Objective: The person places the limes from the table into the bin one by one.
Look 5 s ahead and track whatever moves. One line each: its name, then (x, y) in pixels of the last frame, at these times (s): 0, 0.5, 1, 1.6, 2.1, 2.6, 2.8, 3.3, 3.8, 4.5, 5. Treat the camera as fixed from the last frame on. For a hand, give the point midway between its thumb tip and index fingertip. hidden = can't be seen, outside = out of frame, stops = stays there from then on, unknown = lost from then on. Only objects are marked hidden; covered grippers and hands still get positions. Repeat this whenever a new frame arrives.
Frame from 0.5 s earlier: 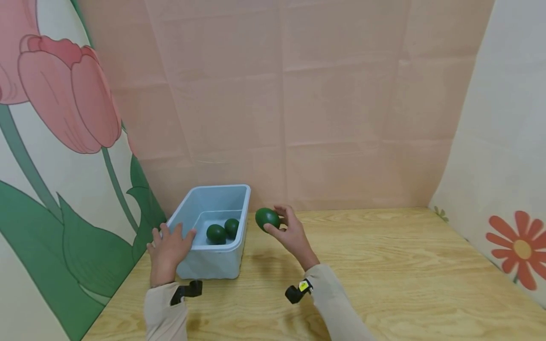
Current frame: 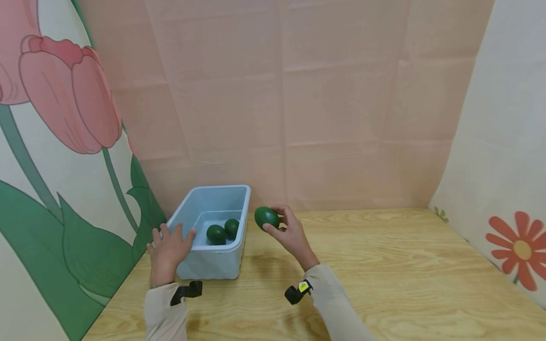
dark green lime: (266, 218) (264, 218) (263, 218) (261, 217) (259, 218) (255, 219) (254, 220) (252, 220) (250, 219) (237, 217) (226, 230)
right hand: (277, 216) (275, 216) (273, 216) (271, 215) (270, 215) (270, 218) (270, 221) (269, 227) (267, 226) (260, 226) (258, 229)

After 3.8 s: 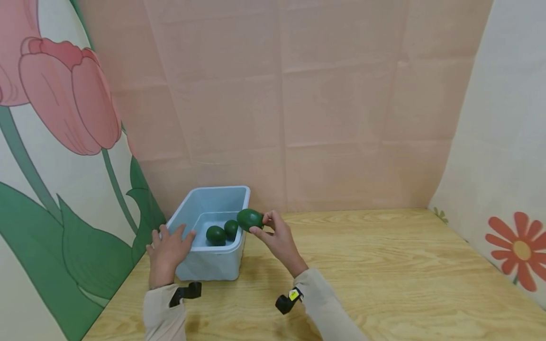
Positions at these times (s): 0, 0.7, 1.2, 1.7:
dark green lime: (250, 220) (236, 218) (225, 231) (214, 244)

